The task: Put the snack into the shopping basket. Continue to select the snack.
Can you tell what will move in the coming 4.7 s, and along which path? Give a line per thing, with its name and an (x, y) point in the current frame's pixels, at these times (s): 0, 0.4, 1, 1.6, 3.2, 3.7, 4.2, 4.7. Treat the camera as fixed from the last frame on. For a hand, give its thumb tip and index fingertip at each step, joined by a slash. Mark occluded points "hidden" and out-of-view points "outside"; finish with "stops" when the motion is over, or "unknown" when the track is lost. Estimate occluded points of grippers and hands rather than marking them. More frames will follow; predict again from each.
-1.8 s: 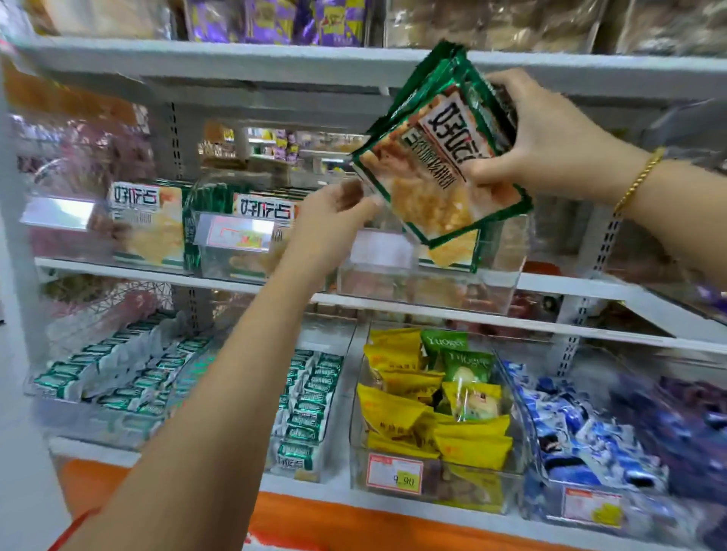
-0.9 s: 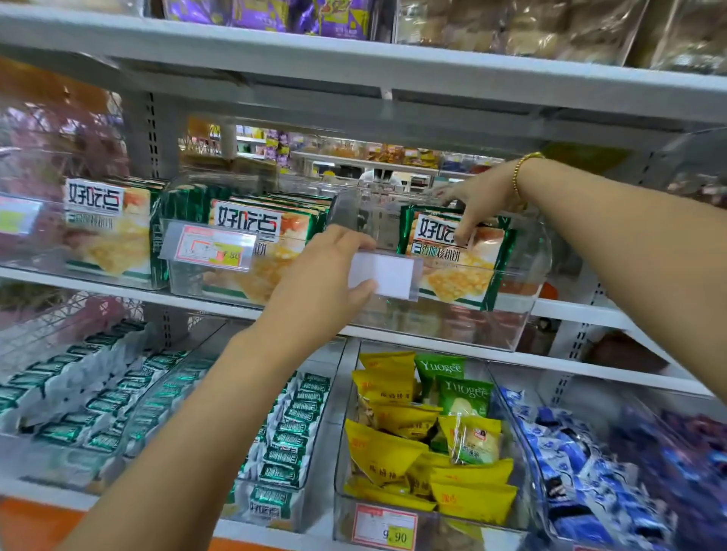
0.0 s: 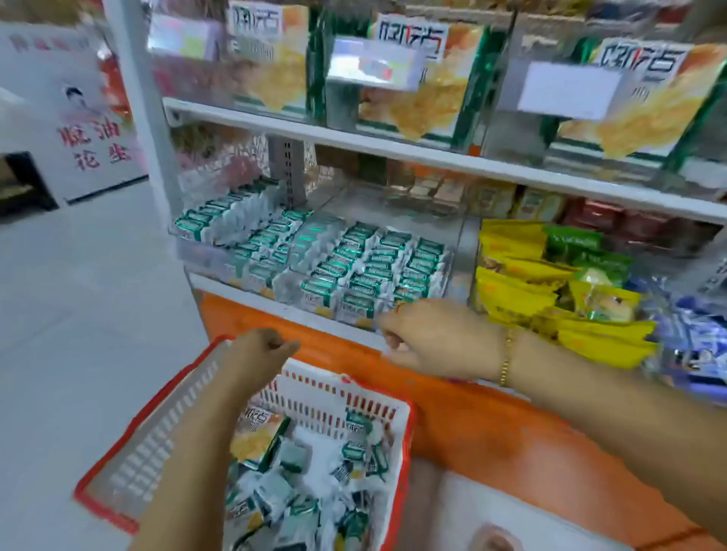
large green biscuit pack: (257, 435) (257, 435) (247, 438) (241, 436) (651, 82) (604, 126) (604, 126) hidden
left hand: (296, 340)/(272, 364) (146, 408)/(132, 389) (152, 431)/(145, 415) (163, 430)/(145, 420) (558, 100)/(582, 33) (551, 113)/(553, 88) (297, 412)/(285, 428) (334, 447)/(326, 453)
right hand: (380, 350)/(392, 339) (286, 436)/(299, 430) (246, 426)/(261, 432) (221, 424)/(239, 435) (712, 38)/outside (669, 34)/(689, 20) (355, 410)/(353, 388) (382, 442)/(385, 445)

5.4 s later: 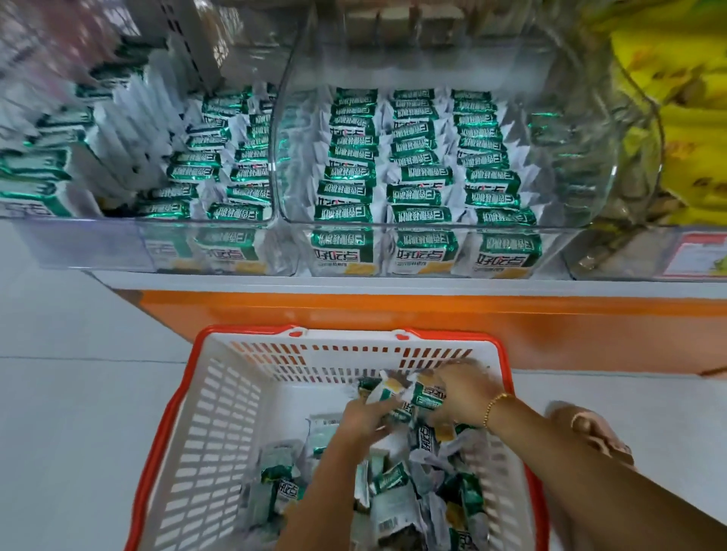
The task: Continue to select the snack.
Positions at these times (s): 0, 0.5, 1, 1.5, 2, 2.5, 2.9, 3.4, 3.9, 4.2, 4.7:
small green-white snack packet: (386, 394) (376, 381) (281, 411) (312, 428) (283, 425) (163, 104) (201, 10) (211, 46) (212, 48) (207, 49) (217, 47)
small green-white snack packet: (426, 394) (404, 387) (317, 404) (372, 421) (340, 525) (148, 175) (179, 42) (203, 66) (208, 66) (203, 70) (203, 72)
left hand: (403, 404)/(394, 409) (384, 382)/(383, 385) (262, 371)/(314, 388) (409, 485)/(363, 430) outside/(343, 446) outside/(88, 113) (176, 210)/(184, 176) (166, 207)/(184, 176) (177, 208)/(189, 176) (176, 210)/(190, 173) (175, 213)/(188, 182)
right hand: (422, 420)/(427, 375) (375, 411)/(393, 359) (314, 374)/(330, 385) (372, 376)/(379, 429) (368, 530)/(309, 339) (176, 215)/(126, 117) (192, 58)/(218, 68) (219, 102)/(220, 33) (224, 86)/(207, 34) (219, 93)/(205, 28) (230, 114)/(213, 110)

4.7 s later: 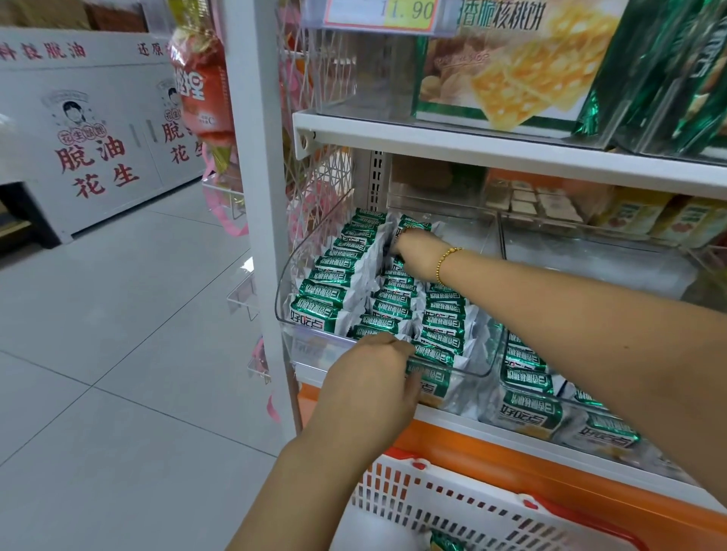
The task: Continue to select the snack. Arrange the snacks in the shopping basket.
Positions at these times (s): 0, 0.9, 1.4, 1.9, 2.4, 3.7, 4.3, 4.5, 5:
small green-white snack packet: hidden outside outside outside outside (430, 308) (403, 238) (404, 238) (437, 258)
small green-white snack packet: hidden outside outside outside outside (463, 325) (400, 256) stops
left hand: (421, 354)/(422, 328) (429, 500)/(400, 531) outside outside outside (451, 326)/(438, 321) (413, 357)/(415, 327) (417, 369)/(413, 330) (451, 517)/(435, 550)
right hand: (415, 268)/(399, 261) (474, 463)/(507, 458) outside outside outside (468, 352)/(441, 296) (406, 270)/(410, 233) (405, 272)/(413, 231) (568, 544)/outside

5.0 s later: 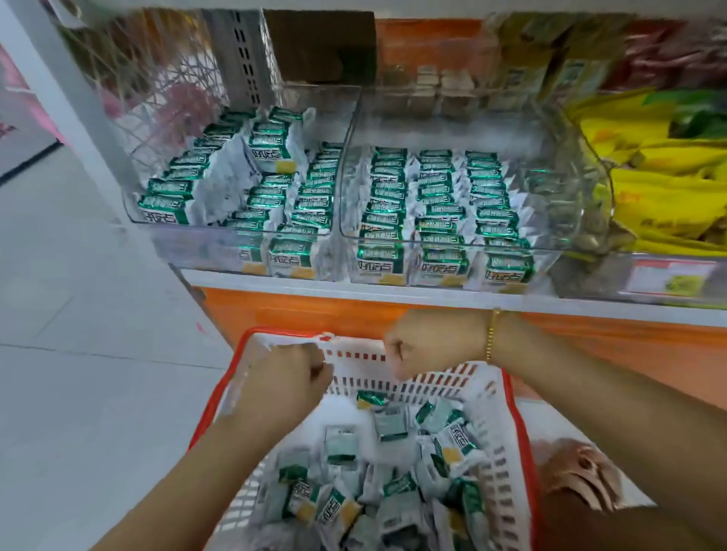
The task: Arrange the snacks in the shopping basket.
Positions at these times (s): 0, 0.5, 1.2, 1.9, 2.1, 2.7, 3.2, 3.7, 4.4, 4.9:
small green-white snack packet: hidden (402, 489) (390, 467) (325, 402) (317, 385) (283, 152) (264, 140) (266, 152) (266, 152) hidden
small green-white snack packet: (457, 443) (457, 443) (456, 455) (404, 426) (364, 420) (272, 182) (266, 159) (268, 172) stops
left hand: (328, 359)/(308, 382) (390, 496)/(388, 484) (400, 467)/(383, 459) (337, 411)/(333, 391) (323, 404)/(337, 393) (232, 220)/(238, 203) (243, 239)/(242, 208) (247, 251)/(250, 232) (371, 486)/(367, 470) (394, 528)/(390, 492)
right hand: (418, 357)/(438, 361) (465, 441)/(459, 433) (461, 471)/(440, 433) (391, 425)/(384, 401) (350, 416)/(338, 385) (265, 188)/(273, 141) (262, 171)/(266, 131) (270, 156)/(289, 163) (462, 493)/(460, 464) (491, 532)/(452, 502)

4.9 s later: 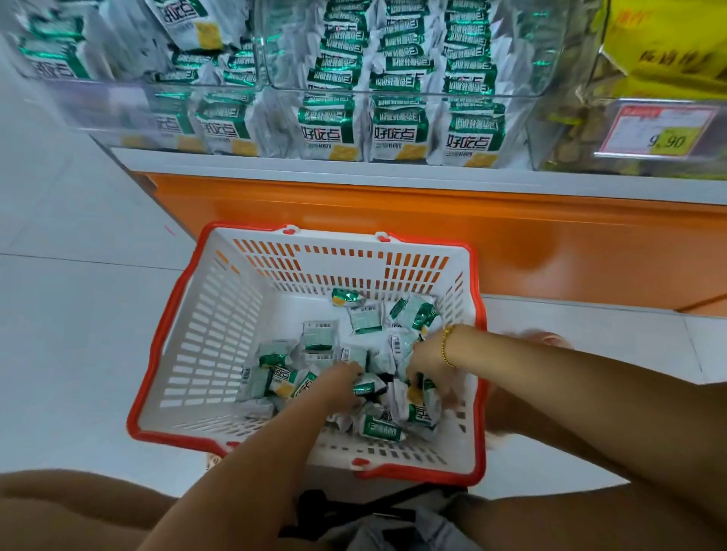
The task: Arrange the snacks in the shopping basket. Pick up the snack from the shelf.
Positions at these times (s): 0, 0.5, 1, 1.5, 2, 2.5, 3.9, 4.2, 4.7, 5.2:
small green-white snack packet: (366, 386) (338, 309) (275, 253) (239, 178) (185, 95) outside (147, 6) (147, 6) hidden hidden
small green-white snack packet: (418, 381) (407, 322) (361, 243) (286, 186) (218, 132) outside (155, 41) stops
small green-white snack packet: hidden hidden hidden hidden hidden hidden hidden (337, 405) (337, 405) (339, 390)
left hand: (360, 400)/(359, 373) (348, 323)/(326, 329) (301, 258)/(285, 261) (261, 200)/(282, 190) (229, 130)/(243, 134) outside (129, 114)/(120, 117) (261, 311)/(245, 321) (305, 388)/(293, 380) (315, 381)/(302, 381)
right hand: (442, 400)/(412, 379) (403, 328)/(400, 309) (373, 250)/(363, 251) (282, 205)/(282, 181) (212, 170)/(251, 95) (122, 14)/outside (136, 41)/(157, 50) (315, 318)/(329, 323) (349, 389)/(368, 395) (340, 399)/(354, 381)

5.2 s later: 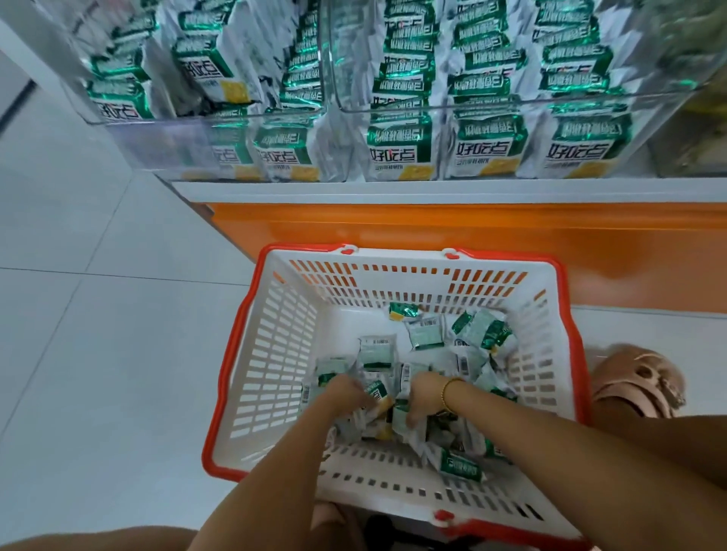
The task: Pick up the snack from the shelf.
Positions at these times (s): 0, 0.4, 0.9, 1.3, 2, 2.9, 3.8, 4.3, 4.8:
small green-white snack packet: (377, 400) (337, 337) (309, 313) (308, 305) (258, 123) (217, 62) (198, 63) stops
small green-white snack packet: (407, 418) (402, 333) (296, 280) (304, 268) (254, 167) (214, 92) (195, 102) stops
small green-white snack packet: hidden hidden hidden hidden hidden hidden (320, 432) (320, 432) (344, 441)
small green-white snack packet: hidden hidden hidden hidden hidden hidden hidden (445, 383) (426, 368)
left hand: (378, 404)/(365, 405) (342, 339)/(331, 355) (292, 310)/(318, 288) (251, 227)/(328, 255) (231, 144)/(237, 125) (189, 135)/(138, 80) (338, 381)/(311, 394) (354, 422)/(327, 412) (345, 441)/(342, 420)
right hand: (407, 426)/(423, 409) (406, 337)/(414, 333) (335, 332)/(303, 295) (324, 328)/(328, 300) (233, 189)/(180, 91) (204, 113)/(183, 31) (404, 432)/(432, 426) (427, 446)/(418, 399) (422, 380)/(426, 350)

